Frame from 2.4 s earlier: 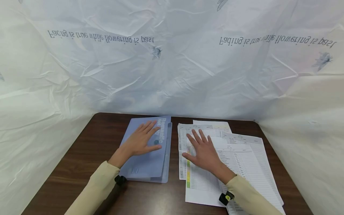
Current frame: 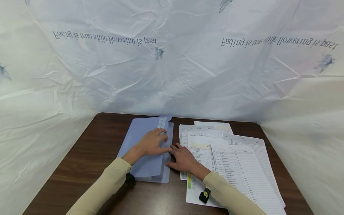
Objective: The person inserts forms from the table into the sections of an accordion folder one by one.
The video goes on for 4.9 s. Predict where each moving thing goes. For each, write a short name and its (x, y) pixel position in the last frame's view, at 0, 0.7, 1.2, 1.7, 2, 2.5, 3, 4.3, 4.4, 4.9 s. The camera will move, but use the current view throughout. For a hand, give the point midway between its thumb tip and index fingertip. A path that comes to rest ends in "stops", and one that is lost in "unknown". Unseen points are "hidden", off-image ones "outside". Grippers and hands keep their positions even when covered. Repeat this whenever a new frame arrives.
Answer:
left hand: (169, 147) (163, 142) (157, 139) (153, 137) (152, 136) (148, 137) (146, 135) (142, 132) stops

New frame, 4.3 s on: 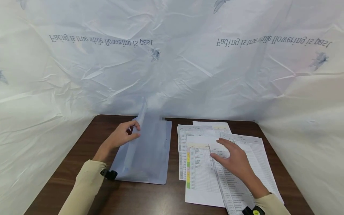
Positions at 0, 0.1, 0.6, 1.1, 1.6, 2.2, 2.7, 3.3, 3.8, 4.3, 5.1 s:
white form with gray printed table: (242, 180) (242, 180) (242, 180) (242, 180) (242, 180) (243, 180) (244, 179) (244, 175) (239, 163) (222, 149) (197, 138)
right hand: (216, 149) (221, 150) (247, 158) (262, 167) (264, 174) (262, 176) (264, 176) (268, 171) (262, 162) (245, 149) (219, 137)

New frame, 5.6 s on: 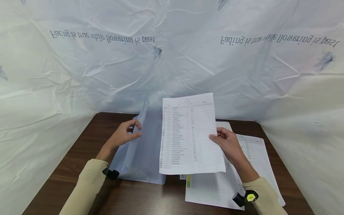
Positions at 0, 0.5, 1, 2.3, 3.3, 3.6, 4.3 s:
white form with gray printed table: (190, 134) (182, 131) (177, 130) (163, 135) (161, 133) stops
right hand: (212, 134) (205, 131) (199, 127) (182, 129) (181, 127) stops

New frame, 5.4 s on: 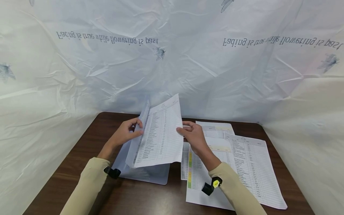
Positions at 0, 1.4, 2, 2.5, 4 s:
white form with gray printed table: (161, 133) (155, 134) (153, 133) (152, 133) (150, 133)
right hand: (179, 126) (168, 130) (163, 130) (161, 130) (155, 132)

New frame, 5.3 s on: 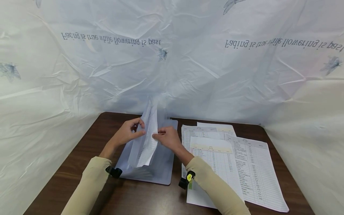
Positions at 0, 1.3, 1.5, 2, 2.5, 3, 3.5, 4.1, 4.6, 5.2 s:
right hand: (153, 135) (155, 131) (160, 130) (178, 134) (199, 143) (223, 151) (237, 160) (238, 168) (238, 170) (239, 171)

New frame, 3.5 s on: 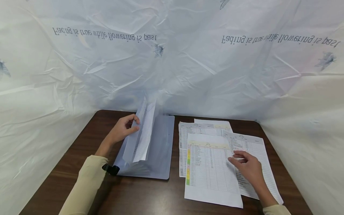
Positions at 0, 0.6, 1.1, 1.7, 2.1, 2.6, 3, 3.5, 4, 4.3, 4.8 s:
white form with yellow and green highlights: (211, 167) (211, 167) (211, 167) (212, 168) (213, 168) (216, 164) (214, 159) (212, 150) (210, 141) (209, 137) (205, 132)
right hand: (234, 157) (235, 164) (235, 166) (236, 167) (237, 167) (238, 162) (237, 159) (237, 150) (236, 142) (234, 138) (231, 133)

